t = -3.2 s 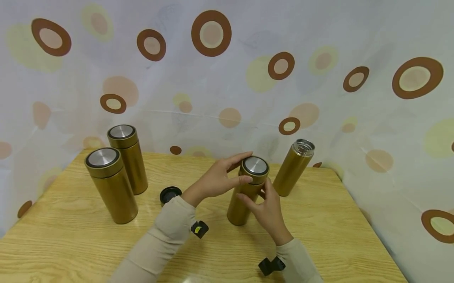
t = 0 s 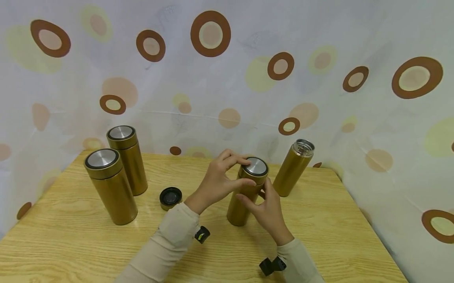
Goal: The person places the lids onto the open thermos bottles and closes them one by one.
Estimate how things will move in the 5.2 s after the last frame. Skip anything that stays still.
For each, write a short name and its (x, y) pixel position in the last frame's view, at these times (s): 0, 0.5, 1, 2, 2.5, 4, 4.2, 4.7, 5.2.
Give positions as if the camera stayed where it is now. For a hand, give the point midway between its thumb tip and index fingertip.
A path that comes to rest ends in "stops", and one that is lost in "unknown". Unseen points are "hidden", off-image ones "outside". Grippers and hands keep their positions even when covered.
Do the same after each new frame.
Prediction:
gold thermos bottle: (242, 202) (241, 204) (243, 211) (242, 202) (243, 210) (243, 211) (242, 210) (242, 203) (242, 202)

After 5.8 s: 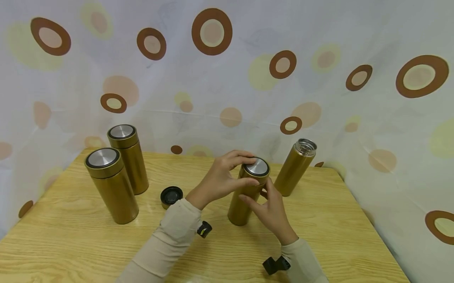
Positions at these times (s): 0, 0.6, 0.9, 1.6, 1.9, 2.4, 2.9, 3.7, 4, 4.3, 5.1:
gold thermos bottle: (243, 202) (244, 202) (242, 199) (222, 165) (220, 162) stops
gold thermos lid with silver top: (255, 171) (254, 169) (254, 169) (233, 136) (229, 134) (226, 133) stops
left hand: (261, 171) (237, 174) (206, 189) (173, 207) (173, 209) stops
right hand: (252, 182) (251, 182) (249, 178) (233, 146) (230, 144) (228, 144) (229, 145) (277, 137) (312, 145) (306, 153) (298, 154)

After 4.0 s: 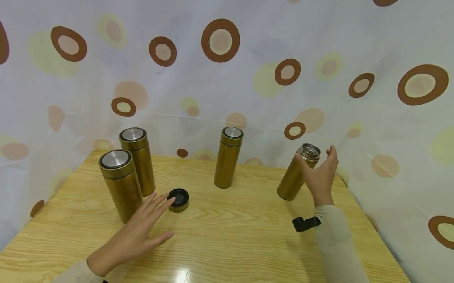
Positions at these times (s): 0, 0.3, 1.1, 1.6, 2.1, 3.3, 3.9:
gold thermos bottle: (297, 174) (297, 173) (294, 174) (272, 180) (250, 193) (246, 194) (246, 194)
right hand: (315, 149) (309, 157) (302, 158) (281, 165) (259, 178) (251, 182) (251, 181)

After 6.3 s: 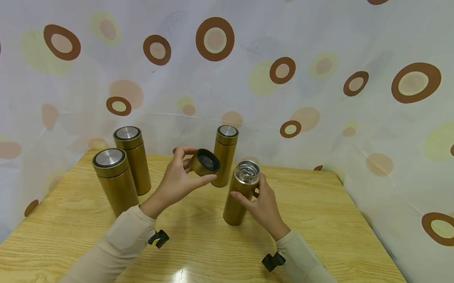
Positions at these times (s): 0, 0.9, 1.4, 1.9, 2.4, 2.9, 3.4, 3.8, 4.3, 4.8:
gold thermos bottle: (240, 193) (239, 201) (239, 201) (239, 201) (238, 201) (239, 202) (238, 202) (238, 200) (239, 200) (240, 197)
gold thermos lid with silver top: (205, 163) (248, 164) (250, 168) stops
left hand: (212, 163) (261, 164) (261, 167) (260, 166) (259, 167) (259, 167) (257, 168) (256, 168) (255, 167) (253, 162)

